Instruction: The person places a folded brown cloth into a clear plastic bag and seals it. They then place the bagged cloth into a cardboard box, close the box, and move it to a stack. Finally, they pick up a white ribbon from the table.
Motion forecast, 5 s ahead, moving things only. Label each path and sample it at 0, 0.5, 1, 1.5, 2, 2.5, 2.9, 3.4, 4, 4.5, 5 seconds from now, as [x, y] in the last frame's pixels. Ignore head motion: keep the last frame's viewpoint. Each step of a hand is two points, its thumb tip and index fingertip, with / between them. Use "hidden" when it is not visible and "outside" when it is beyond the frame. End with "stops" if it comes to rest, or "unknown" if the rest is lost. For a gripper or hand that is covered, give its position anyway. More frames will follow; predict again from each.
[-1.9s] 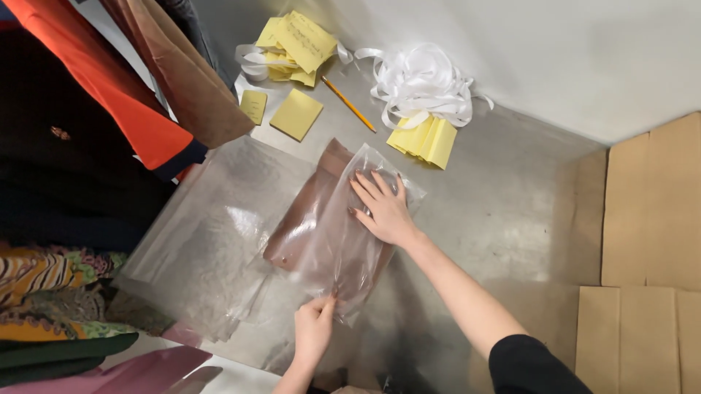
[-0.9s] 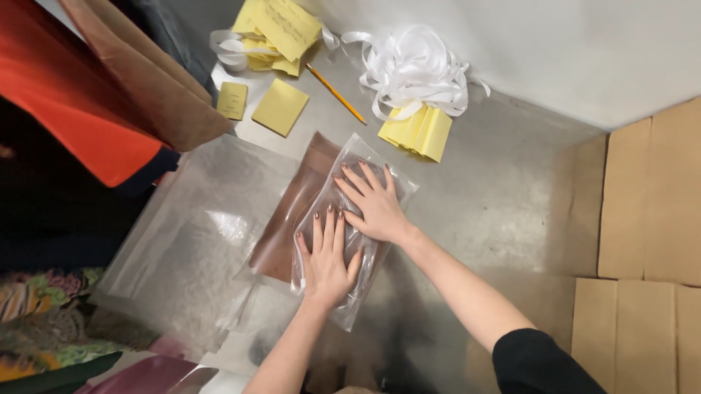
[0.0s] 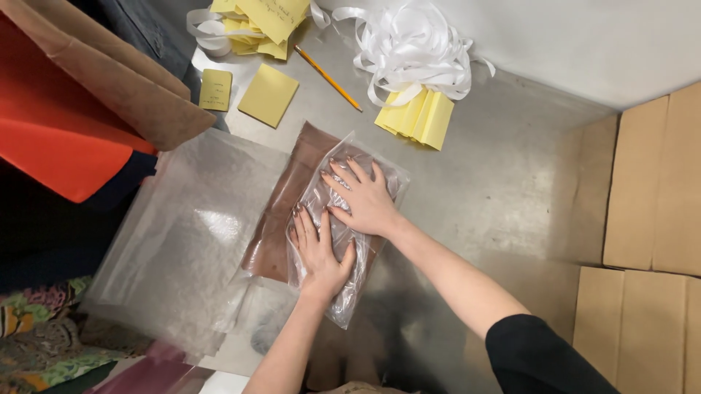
brown cloth in clear plastic bag: [321, 219] [319, 219] [319, 218] [319, 224] [325, 229] [374, 290] [355, 279] [346, 290] [231, 240] [214, 233] [207, 218]
left hand: [354, 243]/[325, 213] [338, 261]/[314, 229] [337, 263]/[315, 230] [348, 345]/[330, 294] [309, 333]/[327, 308] [268, 264]/[280, 282] [280, 255]/[272, 257] [268, 282]/[249, 301] [143, 224]/[115, 214] [210, 228]/[172, 212] [490, 210]/[475, 190]
right hand: [333, 210]/[325, 178] [335, 210]/[327, 176] [378, 186]/[371, 160] [403, 195]/[405, 186] [402, 194]/[402, 193] [487, 214]/[483, 231] [417, 234]/[430, 216] [410, 275]/[408, 263] [292, 247]/[315, 209] [299, 271]/[308, 226] [540, 266]/[557, 248]

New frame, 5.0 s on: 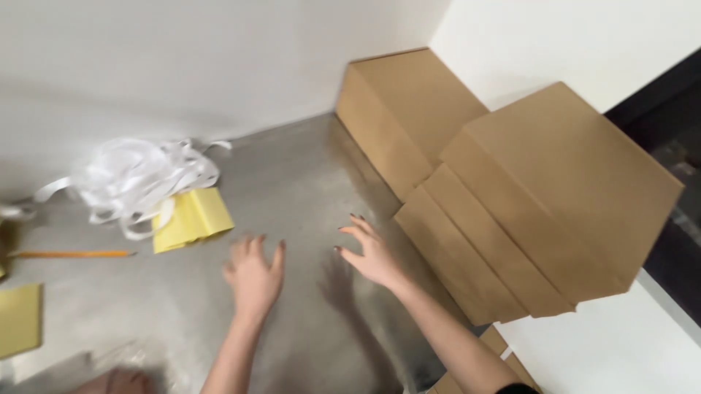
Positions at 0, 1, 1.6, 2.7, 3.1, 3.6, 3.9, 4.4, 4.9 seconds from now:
brown cardboard mailer box: [414, 109] [441, 83] [443, 83] [399, 105] [324, 206] [310, 267] [325, 309] [297, 322] [280, 286]
left hand: [281, 244]/[264, 238] [428, 126]/[405, 150] [427, 111]/[404, 140] [364, 136]/[355, 151] [302, 269]/[286, 275] [294, 392]/[277, 386] outside [204, 387]/[180, 391] outside
right hand: [340, 251]/[340, 230] [422, 130]/[428, 123] [425, 129]/[427, 120] [389, 208]/[377, 204] [417, 242]/[413, 237] [391, 278]/[383, 271] [405, 280]/[394, 272] [356, 263]/[355, 250] [374, 284]/[389, 266]

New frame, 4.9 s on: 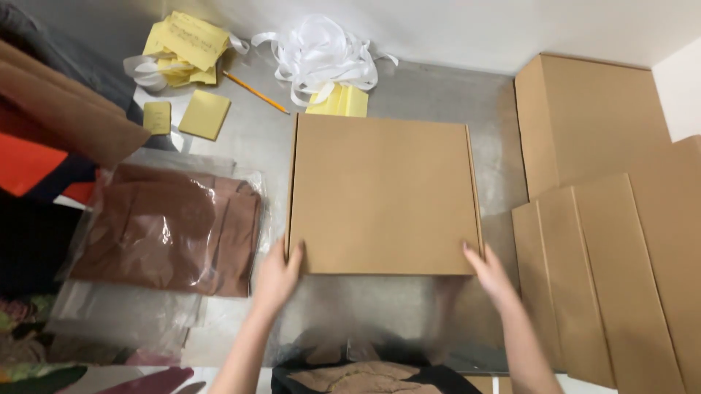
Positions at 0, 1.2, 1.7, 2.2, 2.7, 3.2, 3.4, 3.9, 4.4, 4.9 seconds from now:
brown cardboard mailer box: [383, 195] [399, 161] [401, 166] [410, 180] [424, 162] [411, 112] [411, 106] [395, 98] stops
left hand: [302, 244]/[290, 233] [321, 208]/[306, 212] [322, 210]/[303, 220] [325, 224]/[309, 260] [306, 48]/[274, 2] outside [347, 11]/outside [323, 62]/[285, 43] [125, 216]/[118, 213] [99, 225]/[82, 229]
right hand: [463, 248]/[485, 246] [481, 210]/[496, 224] [485, 211]/[496, 230] [531, 232]/[508, 235] [607, 100]/[668, 66] [527, 26]/outside [495, 43]/[573, 8] [467, 83]/[514, 57] [247, 196]/[245, 169] [236, 199]/[265, 174]

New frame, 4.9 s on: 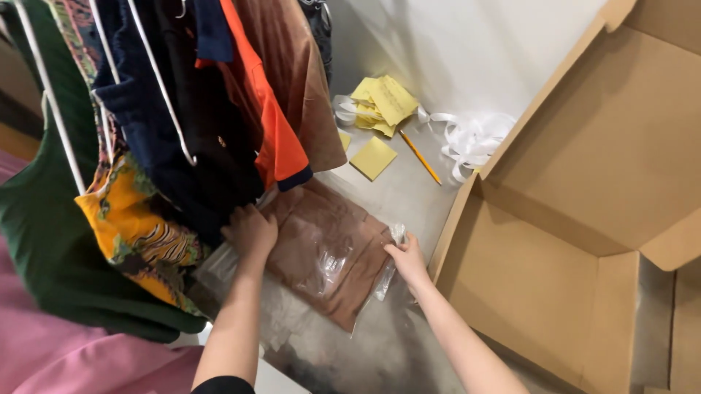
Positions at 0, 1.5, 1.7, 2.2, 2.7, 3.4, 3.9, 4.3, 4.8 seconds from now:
brown cloth in clear plastic bag: [323, 250] [460, 294] [525, 300] [546, 288] [541, 282] [550, 294] [550, 294] hidden hidden
brown cardboard mailer box: [559, 235] [559, 235] [559, 235] [559, 235] [559, 235] [581, 241] [585, 257] [609, 317] [563, 313]
left hand: [268, 216]/[254, 213] [390, 226]/[391, 232] [443, 242]/[442, 242] [491, 257]/[487, 252] [503, 279]/[499, 252] [532, 133]/[511, 143] [508, 187]/[503, 186] [486, 311]/[490, 254] [404, 333]/[440, 297]
right hand: [381, 246]/[406, 234] [537, 266]/[544, 245] [621, 282]/[628, 264] [620, 295]/[634, 291] [562, 302]/[592, 289] outside outside/[695, 294] outside outside

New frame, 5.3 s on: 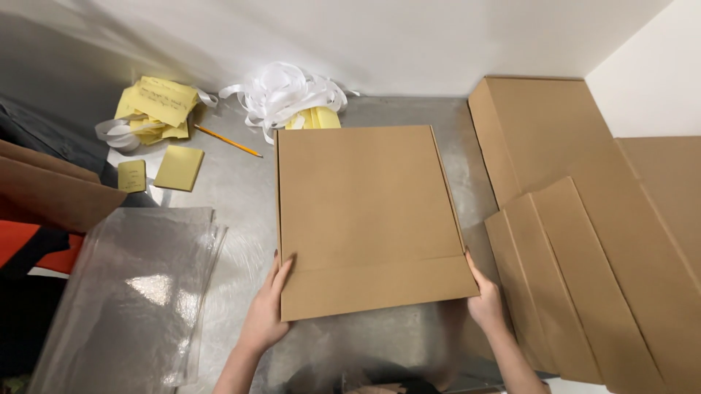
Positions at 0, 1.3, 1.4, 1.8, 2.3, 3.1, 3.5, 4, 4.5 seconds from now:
brown cardboard mailer box: [368, 213] [388, 167] [388, 162] [380, 153] [377, 147] [367, 216] [358, 231] stops
left hand: [291, 312]/[291, 258] [230, 136]/[251, 147] [230, 126]/[233, 160] [229, 135]/[237, 146] [236, 95]/[239, 91] [254, 275]/[222, 225] [257, 293]/[239, 262] [310, 284]/[287, 255] [327, 211]/[307, 186]
right hand: [467, 283]/[468, 253] [535, 135]/[529, 158] [532, 127]/[523, 149] [515, 128]/[552, 152] [547, 94]/[507, 105] [493, 258]/[512, 209] [467, 269]/[476, 245] [385, 280]/[406, 250] [357, 210]/[372, 183]

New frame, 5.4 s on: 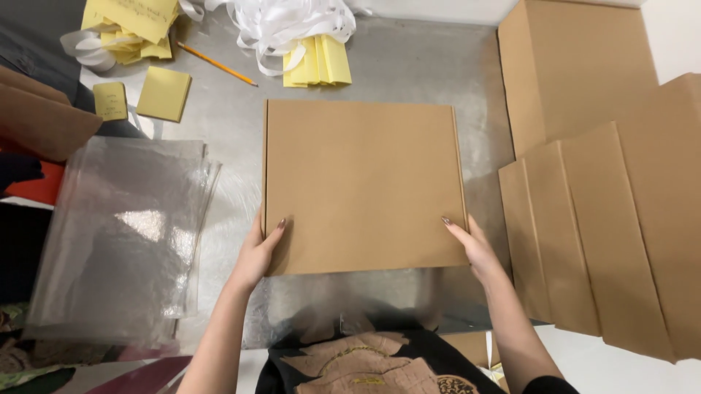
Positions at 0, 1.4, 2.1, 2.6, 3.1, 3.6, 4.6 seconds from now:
brown cardboard mailer box: [364, 185] [390, 383] outside outside outside outside outside
left hand: [294, 214]/[272, 193] outside outside outside outside unknown
right hand: [443, 224]/[452, 205] outside/[517, 351] outside outside outside outside outside

